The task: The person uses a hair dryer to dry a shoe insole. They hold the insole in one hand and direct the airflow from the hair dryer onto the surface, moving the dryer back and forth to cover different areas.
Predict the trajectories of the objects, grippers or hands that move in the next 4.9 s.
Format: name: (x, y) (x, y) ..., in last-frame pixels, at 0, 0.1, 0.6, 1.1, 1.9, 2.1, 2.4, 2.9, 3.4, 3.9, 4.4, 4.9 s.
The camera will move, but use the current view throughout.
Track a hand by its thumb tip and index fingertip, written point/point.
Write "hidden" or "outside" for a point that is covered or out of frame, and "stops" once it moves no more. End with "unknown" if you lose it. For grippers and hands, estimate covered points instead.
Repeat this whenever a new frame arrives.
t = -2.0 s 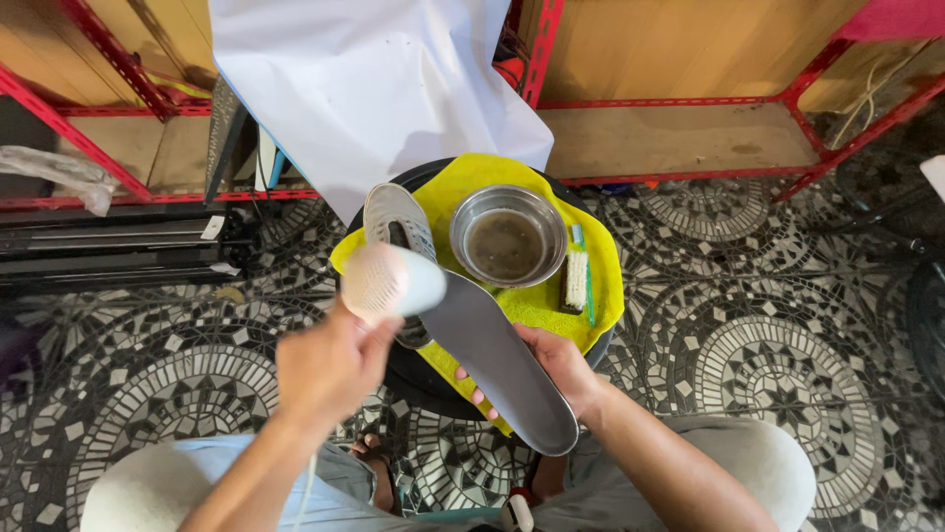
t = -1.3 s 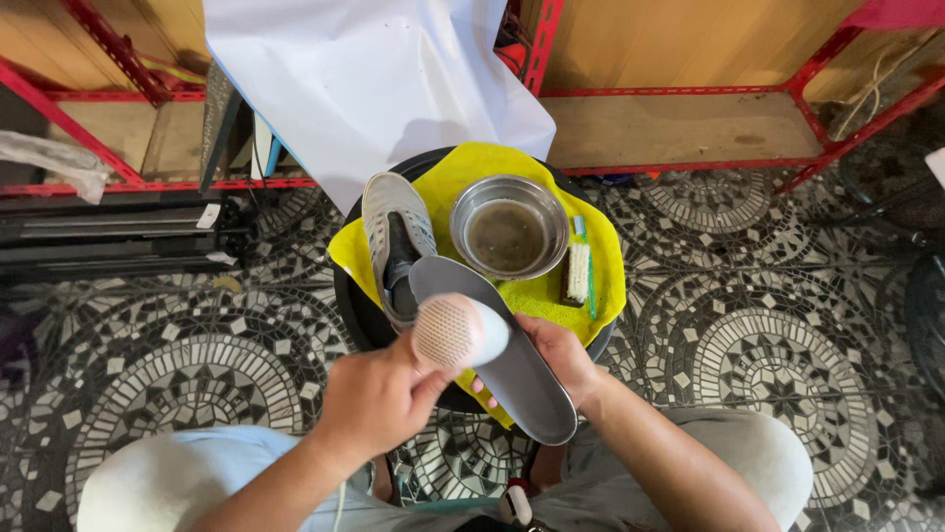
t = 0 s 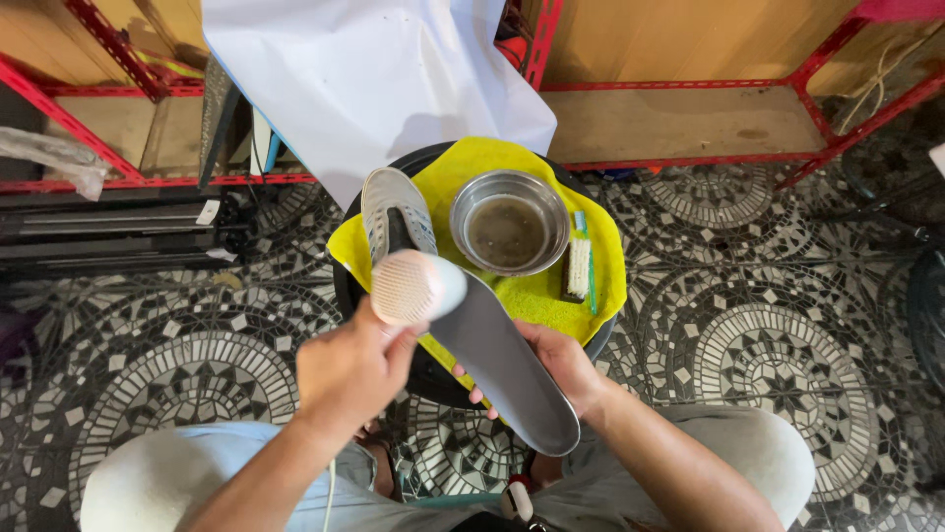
white and pink hair dryer: (415, 288) (403, 279) (389, 272) (379, 267) (404, 287) (376, 266) (444, 321) (496, 375) (495, 371) (452, 339) (474, 375) (479, 396)
gray shoe insole: (501, 361) (500, 359) (500, 351) (500, 354) (507, 345) (503, 350) (507, 346) (499, 326) (515, 314) (533, 299) (525, 306) (518, 303)
left hand: (424, 329)/(385, 322) (409, 316)/(371, 314) (396, 309)/(358, 307) (387, 305)/(348, 296) (415, 324)/(373, 316) (390, 307)/(347, 301) (439, 359)/(422, 326) (490, 412)/(470, 389) (485, 411)/(467, 377) (447, 384)/(420, 354) (460, 406)/(443, 393) (458, 422)/(444, 396)
right hand: (508, 322)/(467, 350) (506, 321)/(467, 348) (512, 319)/(469, 345) (516, 320)/(471, 346) (527, 313)/(479, 338) (524, 317)/(477, 342) (520, 315)/(475, 330) (524, 310)/(486, 316) (544, 300)/(488, 301) (563, 289)/(508, 281) (554, 294)/(499, 288) (535, 308)/(487, 306)

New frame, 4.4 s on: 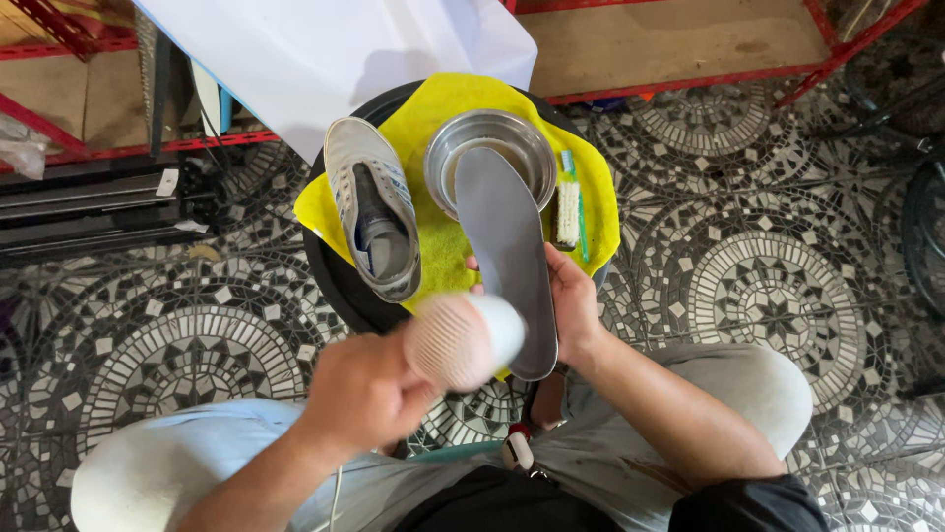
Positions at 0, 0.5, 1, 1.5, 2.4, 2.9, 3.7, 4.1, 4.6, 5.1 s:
white and pink hair dryer: (461, 340) (467, 362) (426, 305) (389, 276) (391, 291) (397, 295) (426, 320) (453, 339) (472, 356) (475, 357)
gray shoe insole: (511, 260) (504, 257) (573, 220) (588, 232) (548, 225) (514, 280) (489, 268) (474, 270) (462, 273) (455, 274)
left hand: (448, 374)/(430, 361) (446, 391)/(429, 365) (416, 345)/(391, 316) (396, 321)/(357, 304) (391, 335)/(353, 339) (397, 341)/(353, 334) (418, 363)/(389, 333) (435, 373)/(417, 366) (460, 386)/(437, 363) (450, 392)/(437, 362)
right hand: (542, 245)/(482, 243) (522, 261)/(471, 263) (544, 238)/(540, 222) (562, 235)/(560, 232) (548, 246)/(502, 228) (544, 253)/(485, 255) (522, 252)/(480, 271) (516, 269)/(483, 282) (510, 277)/(467, 282) (506, 274)/(457, 276)

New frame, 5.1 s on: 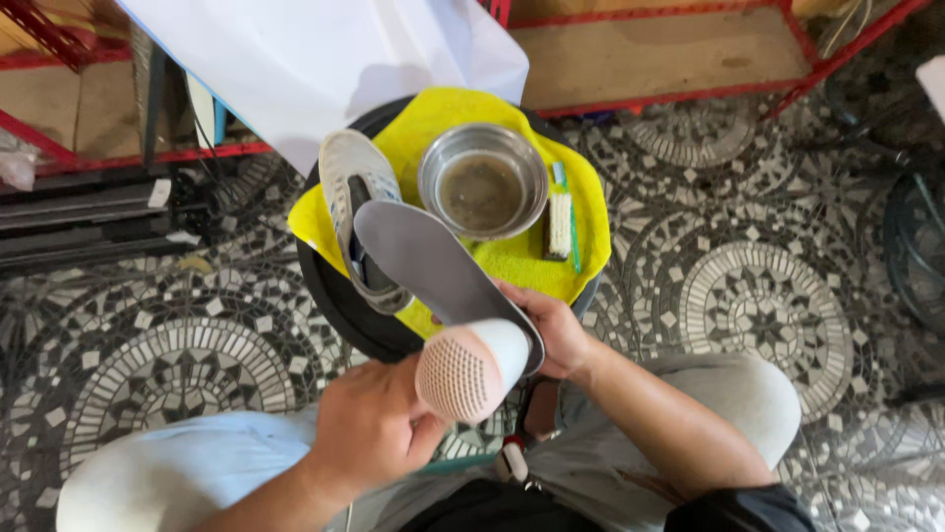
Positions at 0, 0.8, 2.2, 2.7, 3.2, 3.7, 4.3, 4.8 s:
white and pink hair dryer: (470, 368) (422, 320) (393, 302) (410, 321) (359, 279) (308, 252) (300, 250) (286, 238)
left hand: (444, 404)/(432, 373) (417, 367)/(386, 346) (386, 344)/(348, 327) (406, 359)/(374, 331) (373, 324)/(326, 327) (326, 296)/(280, 297) (326, 288)/(275, 296) (314, 275)/(270, 294)
right hand: (499, 285)/(451, 288) (505, 293)/(471, 282) (506, 295)/(464, 292) (506, 290)/(464, 294) (502, 294)/(455, 296) (509, 291)/(459, 289) (506, 285)/(468, 288) (506, 292)/(464, 298)

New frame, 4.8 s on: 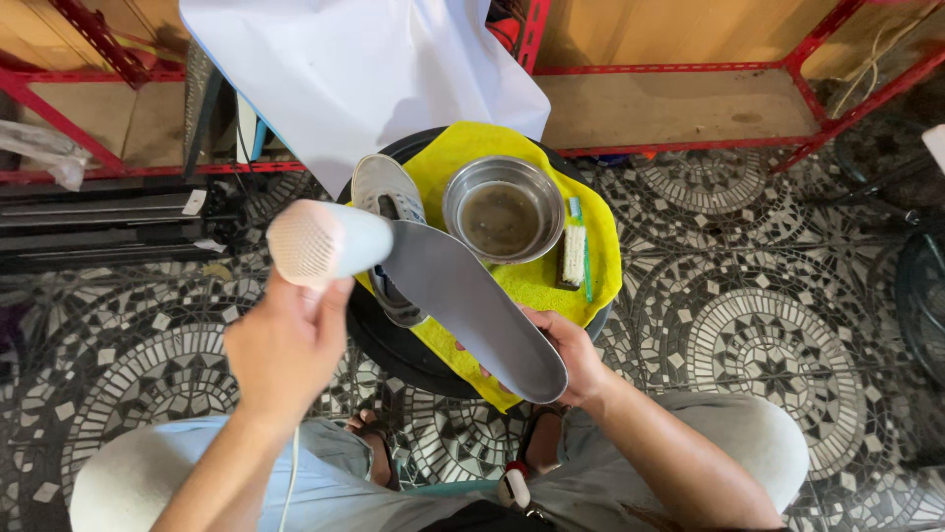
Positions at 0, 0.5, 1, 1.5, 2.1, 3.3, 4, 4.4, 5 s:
white and pink hair dryer: (325, 244) (367, 272) (420, 322) (432, 330) (439, 336) (408, 309) (391, 303) (469, 377) (466, 374)
left hand: (346, 280)/(304, 294) (375, 314)/(332, 314) (415, 363)/(372, 339) (425, 373)/(393, 335) (436, 384)/(405, 331) (406, 352)/(367, 322) (399, 349)/(355, 345) (451, 419)/(423, 413) (443, 414)/(415, 411)
right hand: (523, 311)/(483, 314) (520, 319)/(473, 314) (517, 317)/(477, 315) (512, 327)/(473, 328) (520, 314)/(481, 306) (533, 303)/(483, 305) (536, 305)/(492, 304) (530, 304)/(494, 298) (527, 305)/(492, 303)

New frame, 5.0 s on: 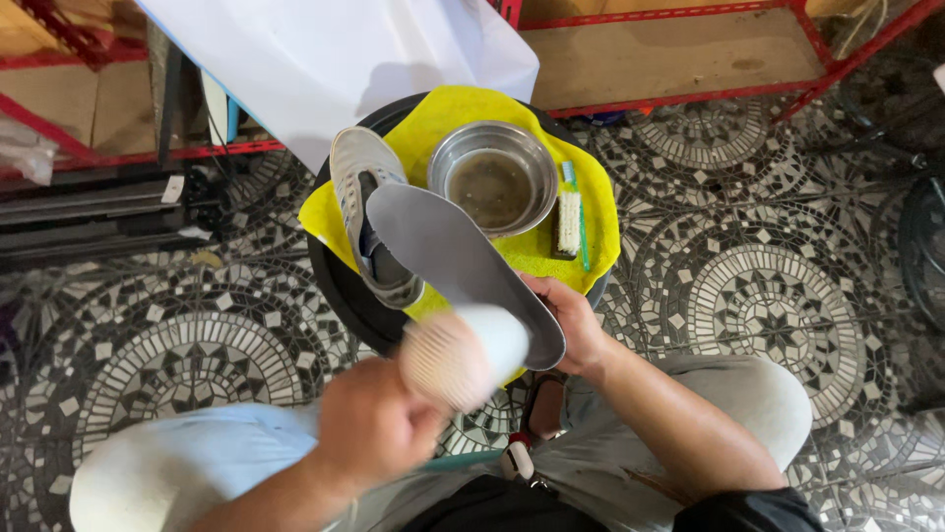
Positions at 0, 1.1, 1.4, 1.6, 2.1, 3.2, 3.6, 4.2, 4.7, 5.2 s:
white and pink hair dryer: (461, 355) (485, 374) (378, 278) (460, 356) (423, 319) (398, 292) (363, 266) (348, 261) (314, 242) (333, 250)
gray shoe insole: (467, 272) (460, 273) (464, 282) (458, 277) (462, 281) (468, 284) (462, 288) (458, 298) stops
left hand: (439, 397)/(410, 395) (462, 410)/(442, 394) (388, 320)/(340, 300) (430, 401)/(407, 398) (410, 359)/(382, 356) (405, 342)/(359, 344) (374, 312)/(332, 308) (359, 303)/(321, 302) (332, 283)/(294, 288) (345, 294)/(303, 309)
right hand: (521, 278)/(484, 279) (515, 277)/(463, 290) (516, 281)/(465, 282) (512, 285)/(474, 278) (515, 288)/(477, 284) (514, 286)/(478, 283) (513, 285)/(462, 289) (506, 297)/(462, 293) stops

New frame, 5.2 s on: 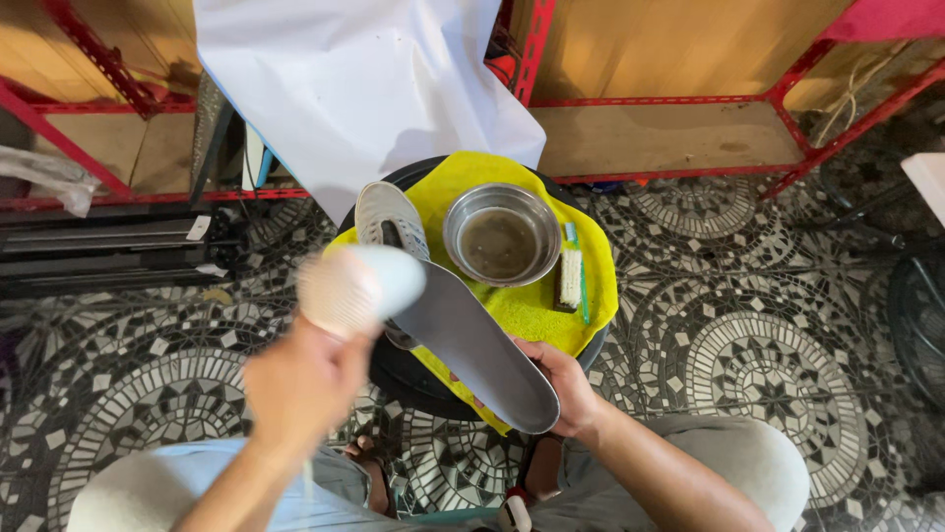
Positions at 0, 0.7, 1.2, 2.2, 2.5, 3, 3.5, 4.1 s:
white and pink hair dryer: (357, 290) (308, 263) (312, 265) (476, 399) (393, 323) (394, 325) (402, 323) (365, 292)
gray shoe insole: (468, 344) (467, 335) (472, 331) (475, 318) (476, 323) (483, 322) (483, 329) (475, 339)
left hand: (364, 331)/(323, 342) (328, 298)/(286, 312) (325, 303)/(287, 305) (460, 435)/(449, 425) (401, 368)/(367, 388) (399, 372)/(353, 370) (401, 366)/(365, 343) (367, 335)/(323, 324)
right hand: (514, 345)/(470, 341) (517, 340)/(476, 331) (526, 337)/(476, 336) (528, 332)/(496, 329) (522, 330)/(481, 324) (524, 329)/(482, 323) (519, 331)/(480, 321) (515, 348)/(479, 326)

